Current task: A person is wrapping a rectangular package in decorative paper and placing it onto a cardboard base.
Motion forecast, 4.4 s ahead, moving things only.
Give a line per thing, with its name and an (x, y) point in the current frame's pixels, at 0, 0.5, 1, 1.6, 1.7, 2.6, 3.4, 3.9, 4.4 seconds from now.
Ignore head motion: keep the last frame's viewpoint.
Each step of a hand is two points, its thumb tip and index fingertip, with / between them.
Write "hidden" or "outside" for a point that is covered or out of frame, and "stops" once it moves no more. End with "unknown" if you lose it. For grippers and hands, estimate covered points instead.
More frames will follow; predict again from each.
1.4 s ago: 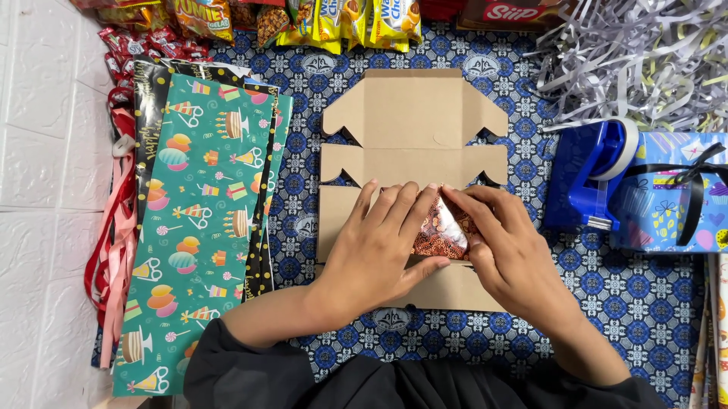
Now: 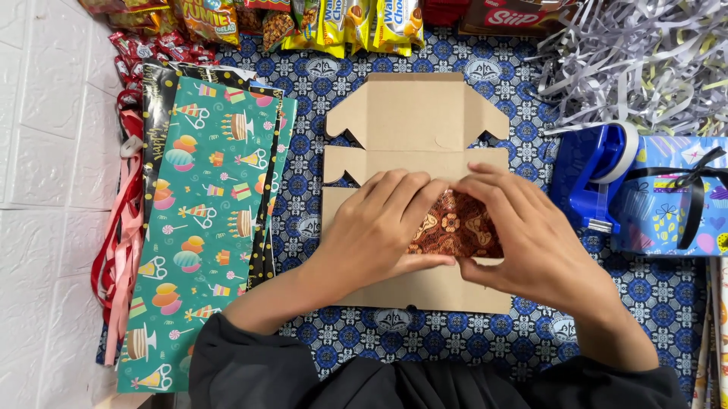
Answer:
box wrapped in brown batik paper: (450, 224) (415, 130) (416, 129) (412, 129) (413, 137) (412, 135) (412, 147) (416, 151) (418, 149)
left hand: (457, 254)/(439, 175) (410, 191)/(417, 176) (436, 143)/(440, 102) (413, 178)/(431, 159) (392, 149)/(408, 139) (387, 120)/(400, 83) (385, 142)/(374, 110) (390, 176)/(373, 118) (379, 164)/(381, 119)
right hand: (463, 261)/(462, 182) (427, 189)/(420, 178) (426, 199)/(419, 178) (424, 206)/(420, 180) (454, 180)/(451, 148) (435, 182)/(404, 179) (444, 155)/(457, 121) (437, 190)/(459, 122) (461, 179)/(473, 124)

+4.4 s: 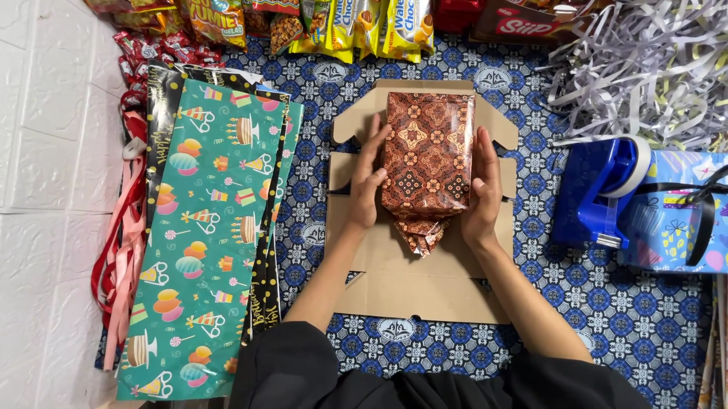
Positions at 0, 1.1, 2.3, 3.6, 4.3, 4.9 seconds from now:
left hand: (387, 168)/(391, 123) (384, 211)/(403, 165) (396, 200)/(416, 196) (402, 202)/(407, 200) (406, 203)/(400, 198) (410, 205)/(405, 190)
right hand: (470, 185)/(484, 130) (451, 209)/(446, 170) (454, 196)/(436, 185) (446, 199)/(432, 199) (438, 200)/(446, 202) (440, 205)/(442, 204)

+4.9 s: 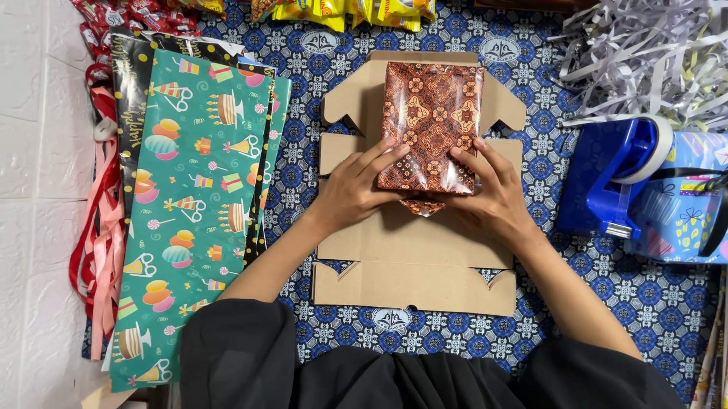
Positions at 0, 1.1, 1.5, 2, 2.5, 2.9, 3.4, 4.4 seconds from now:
left hand: (408, 199)/(403, 181) (408, 200)/(404, 188) (407, 199)/(406, 190) (405, 196)/(404, 191) (405, 195)/(402, 193) (410, 196)/(410, 195) (413, 200)/(412, 196) (401, 194)/(432, 190)
right hand: (441, 195)/(442, 195) (447, 190)/(430, 194) (443, 192)/(430, 194) (450, 195)/(431, 194) (447, 193)/(441, 193) (445, 197)/(444, 204) (450, 198)/(440, 202) (453, 187)/(441, 195)

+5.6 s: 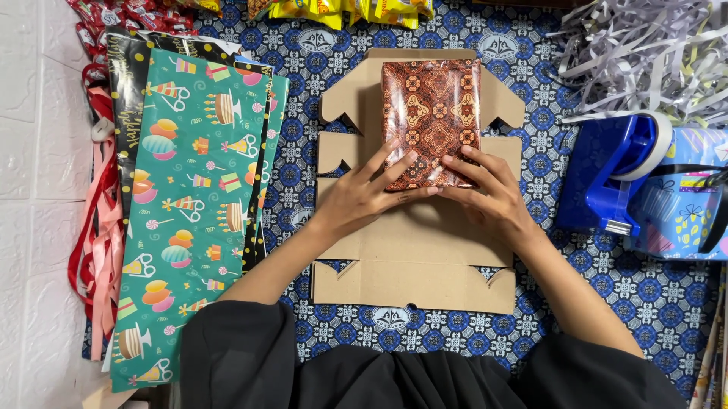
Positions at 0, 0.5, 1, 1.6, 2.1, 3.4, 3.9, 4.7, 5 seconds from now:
left hand: (387, 178)/(435, 186) (394, 179)/(434, 184) (403, 182)/(430, 183) (403, 182)/(431, 182) (409, 187)/(431, 179) (398, 192)/(431, 179) (407, 190)/(430, 181) stops
right hand: (459, 186)/(438, 189) (455, 183)/(439, 188) (453, 185)/(438, 191) (451, 185)/(438, 183) (504, 197)/(493, 179) (622, 244)/(615, 252) (595, 242)/(584, 254) (440, 195)/(438, 190) (436, 196)/(438, 188)

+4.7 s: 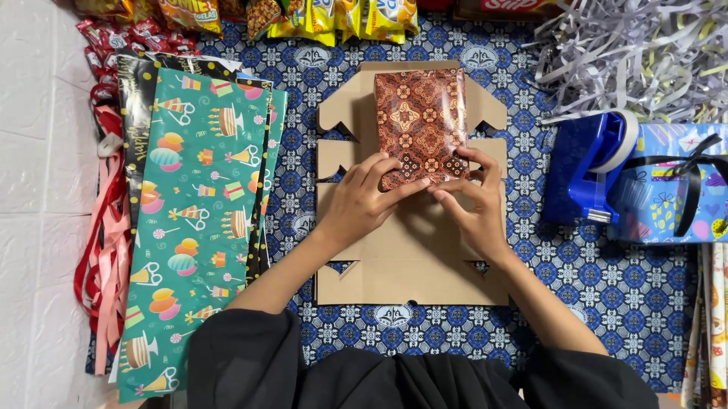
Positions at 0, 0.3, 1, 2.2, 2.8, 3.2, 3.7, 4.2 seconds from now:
box wrapped in brown batik paper: (421, 128) (421, 128) (422, 127) (422, 126) (420, 127) (411, 177) (444, 161) (438, 190)
left hand: (402, 190)/(423, 180) (403, 189)/(424, 179) (402, 192)/(423, 180) (397, 192)/(424, 181) (386, 181)/(377, 128) (342, 185)/(378, 141) (313, 155)/(338, 106) (383, 204)/(397, 145)
right hand: (434, 191)/(431, 187) (430, 193)/(431, 185) (429, 188)/(432, 166) (427, 186)/(433, 157) (462, 192)/(450, 151) (484, 193)/(481, 177) (497, 183)/(529, 115) (552, 172)/(512, 122)

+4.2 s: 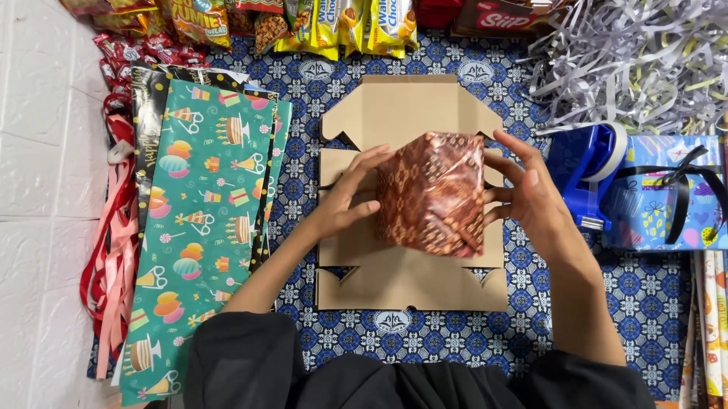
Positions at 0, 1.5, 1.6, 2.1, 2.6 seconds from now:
box wrapped in brown batik paper: (432, 193) (412, 160) (412, 161) (408, 162) (402, 169)
left hand: (381, 208)/(394, 153) (378, 178)/(369, 134) (375, 179)/(369, 136) (312, 130)/(319, 103) (104, 124)/(122, 110)
right hand: (534, 172)/(498, 131) (452, 165)/(452, 128) (450, 165)/(453, 129) (456, 155)/(449, 134) (452, 167)/(444, 147)

